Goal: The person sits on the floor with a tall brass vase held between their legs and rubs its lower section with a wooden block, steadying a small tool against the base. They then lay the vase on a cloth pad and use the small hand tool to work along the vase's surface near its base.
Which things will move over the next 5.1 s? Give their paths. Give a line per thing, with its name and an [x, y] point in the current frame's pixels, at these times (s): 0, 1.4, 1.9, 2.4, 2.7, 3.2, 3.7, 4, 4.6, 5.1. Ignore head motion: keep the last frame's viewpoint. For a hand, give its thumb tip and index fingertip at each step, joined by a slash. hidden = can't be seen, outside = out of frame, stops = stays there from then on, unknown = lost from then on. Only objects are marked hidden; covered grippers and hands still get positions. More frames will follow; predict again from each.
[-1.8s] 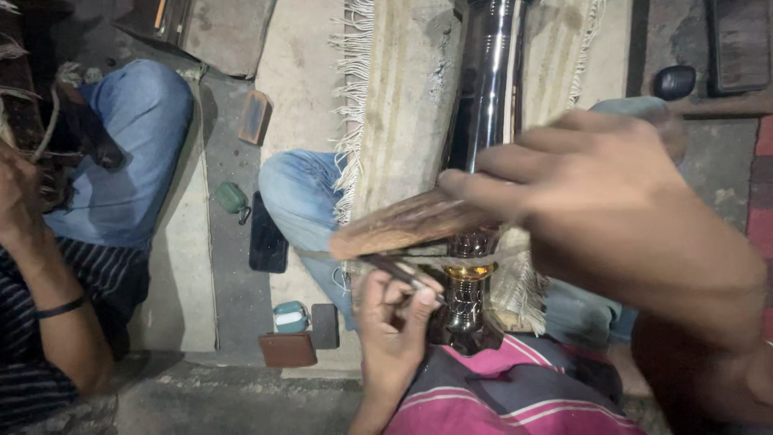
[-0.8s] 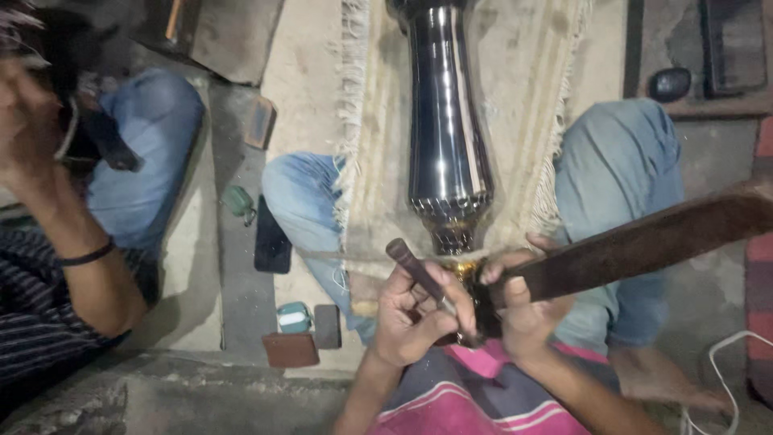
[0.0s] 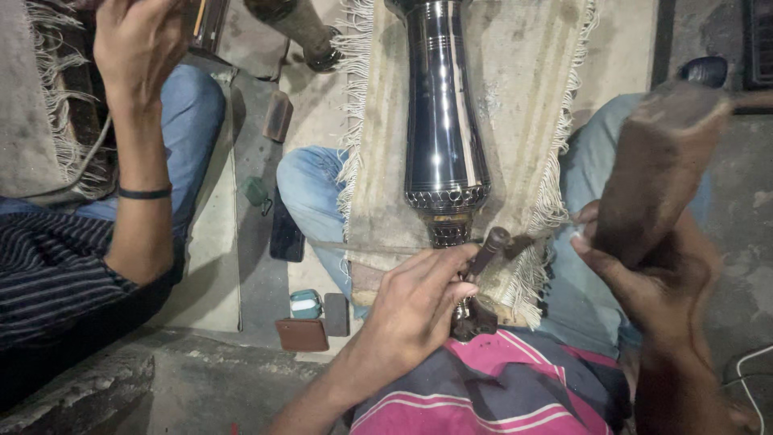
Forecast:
long wooden block mallet: [652, 181] [639, 240] [674, 231] [536, 211] [446, 197] [498, 219] [600, 231] [653, 224] [640, 247] [719, 251]
small metal engraving chisel: [481, 261] [503, 269] [499, 277] [449, 269] [425, 280] [447, 274] [481, 272] [491, 281] [501, 278] [505, 286]
left hand: [472, 289]/[473, 248] [478, 292]/[492, 259] [473, 296]/[489, 265] [452, 290]/[449, 267] [448, 296]/[437, 286] [458, 294]/[449, 276] [467, 296]/[475, 263] [473, 301]/[485, 266] [469, 298]/[485, 265] [470, 303]/[492, 275]
right hand: [578, 242]/[610, 214] [634, 271]/[647, 221] [617, 265]/[630, 234] [590, 231]/[545, 173] [543, 200]/[454, 182] [583, 231]/[511, 176] [645, 265]/[637, 187] [662, 298]/[640, 218] [667, 291]/[667, 211] [640, 285]/[640, 218]

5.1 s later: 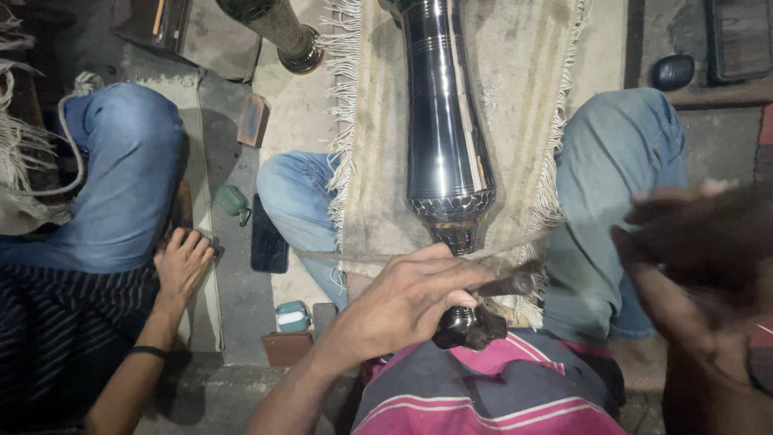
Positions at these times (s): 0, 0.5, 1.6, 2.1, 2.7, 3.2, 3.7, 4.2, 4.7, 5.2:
long wooden block mallet: [707, 242] [532, 224] [513, 215] [632, 180] [639, 248] [620, 237] [581, 246] [534, 212] [461, 181] [483, 199]
small metal engraving chisel: [501, 286] [461, 277] [449, 275] [456, 269] [476, 297] [486, 282] [469, 277] [453, 273] [414, 270] [436, 269]
left hand: [467, 306]/[488, 276] [451, 297]/[457, 281] [455, 297]/[446, 277] [453, 297]/[452, 276] [456, 303]/[463, 302] [465, 303]/[469, 277] [455, 302]/[467, 279] [450, 296]/[454, 286] [444, 292]/[431, 281] [453, 294]/[450, 275]
right hand: [631, 278]/[631, 213] [601, 233]/[552, 175] [593, 248]/[510, 178] [625, 252]/[627, 158] [637, 284]/[618, 217] [666, 264]/[654, 192] [623, 274]/[598, 199] [610, 244]/[550, 168] [525, 189]/[450, 174] [556, 182]/[472, 166]

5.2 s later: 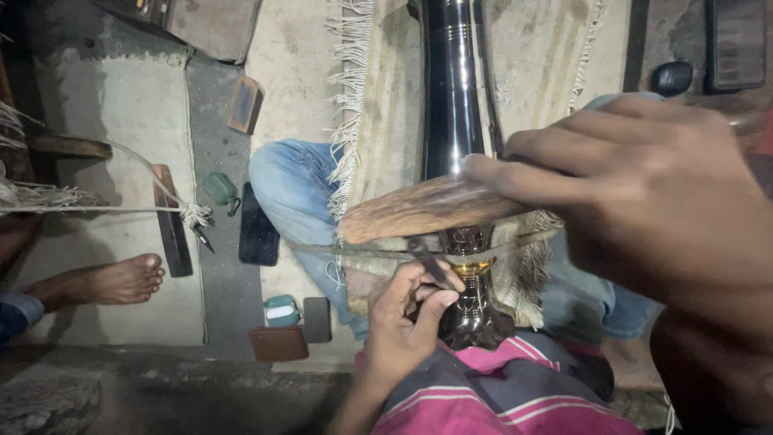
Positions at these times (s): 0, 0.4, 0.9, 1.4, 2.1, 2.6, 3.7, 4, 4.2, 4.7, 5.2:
long wooden block mallet: [489, 197] [580, 170] [592, 216] [582, 258] [578, 201] [504, 177] [460, 191] [578, 207] [596, 222] [545, 219] [591, 184]
small metal engraving chisel: [432, 266] [441, 265] [465, 284] [445, 281] [442, 270] [431, 260] [389, 264] [406, 261] [444, 264] [444, 259] [462, 257]
left hand: [449, 291]/[446, 272] [449, 291]/[449, 276] [451, 301]/[455, 293] [445, 295]/[442, 277] [451, 289]/[451, 280] [449, 287]/[444, 274] [422, 284]/[407, 270] [438, 282]/[417, 259] [455, 281]/[443, 261] [453, 280]/[436, 253] [444, 298]/[453, 250]
right hand: [562, 183]/[480, 163] [608, 238]/[600, 132] [647, 272]/[596, 206] [645, 295]/[609, 230] [628, 232]/[607, 156] [576, 197]/[514, 145] [542, 193]/[453, 161] [546, 252]/[578, 171] [523, 259]/[562, 198] [591, 243]/[606, 186] [615, 239]/[637, 147]

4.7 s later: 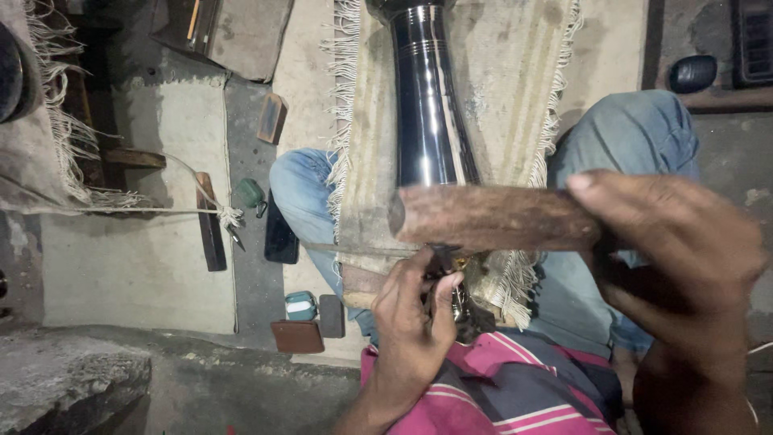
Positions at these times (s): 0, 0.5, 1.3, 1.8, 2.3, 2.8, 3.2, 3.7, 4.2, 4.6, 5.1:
long wooden block mallet: [537, 220] [582, 184] [592, 226] [541, 178] [494, 250] [510, 201] [525, 201] [597, 201] [551, 233] [494, 211] [459, 175]
small metal engraving chisel: [442, 260] [460, 258] [485, 261] [450, 260] [441, 262] [433, 264] [458, 264] [481, 269] [458, 266] [441, 264] [423, 268]
left hand: [451, 280]/[434, 254] [443, 298]/[450, 250] [450, 291]/[482, 247] [449, 282]/[447, 254] [442, 294]/[443, 282] [450, 281]/[439, 274] [459, 284]/[455, 264] [461, 290]/[469, 266] [447, 290]/[464, 277] [450, 283]/[448, 273] [448, 286]/[431, 265]
right hand: [589, 245]/[593, 186] [610, 241]/[626, 146] [636, 270]/[614, 201] [602, 217]/[578, 136] [576, 249]/[499, 206] [575, 241]/[553, 138] [606, 243]/[549, 167] [659, 251]/[634, 174] [624, 266]/[592, 170] [569, 225]/[493, 168] [546, 210]/[486, 126]

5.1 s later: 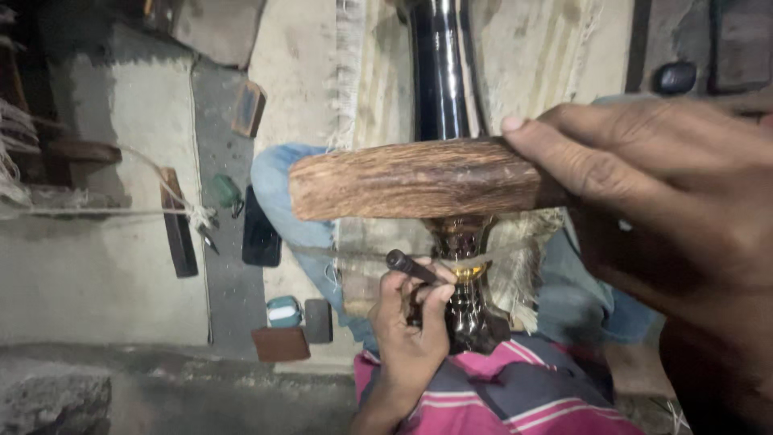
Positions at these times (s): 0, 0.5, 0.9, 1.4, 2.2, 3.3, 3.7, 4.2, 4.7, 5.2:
long wooden block mallet: hidden hidden [478, 213] [518, 206] [488, 212] hidden [481, 206] hidden [621, 186] [604, 307]
small metal engraving chisel: [417, 269] [419, 263] [437, 265] [453, 269] [427, 266] [410, 263] [433, 265] [426, 271] [348, 258] [384, 246]
left hand: [443, 286]/[426, 266] [445, 281]/[429, 263] [447, 281]/[442, 266] [449, 284]/[453, 276] [443, 282]/[438, 268] [443, 283]/[423, 266] [448, 283]/[442, 264] [441, 282]/[446, 276] [381, 272]/[368, 250] [379, 254]/[387, 247]
right hand: [564, 215]/[514, 127] [557, 203]/[511, 120] [562, 192]/[497, 160] [599, 229]/[554, 168] [542, 197]/[487, 177] [532, 180]/[461, 162] [576, 208]/[491, 160] [556, 190]/[509, 143] [618, 227]/[634, 159] [556, 314]/[559, 293]

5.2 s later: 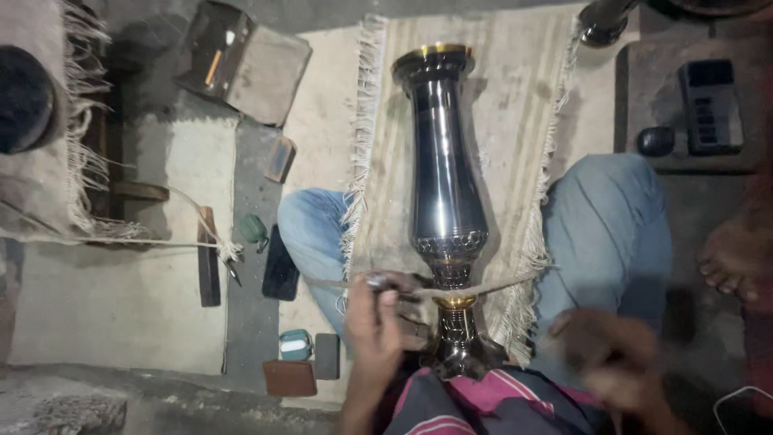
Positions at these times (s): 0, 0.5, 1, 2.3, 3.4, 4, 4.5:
tall dark brass vase: [447, 199] [447, 199] [447, 199] [533, 51] [467, 174] stops
long wooden block mallet: [592, 344] [441, 391] [597, 275] hidden [643, 299] stops
small metal engraving chisel: [393, 285] [423, 253] [453, 388] [434, 323] [259, 229] [460, 356] [494, 313]
thin rope strap: [437, 292] [437, 292] [373, 350] [373, 327] [375, 278] [409, 339] [379, 313]
left hand: [387, 292]/[395, 286] [424, 260]/[420, 247] [467, 386]/[462, 376] [439, 327]/[429, 313] [258, 228]/[267, 225] [452, 373]/[451, 353] [476, 329]/[473, 307]
right hand: [562, 361]/[563, 339] [499, 375]/[467, 334] [580, 306]/[594, 280] outside [454, 321]/[444, 284] [503, 371]/[500, 349] [523, 301]/[510, 283]

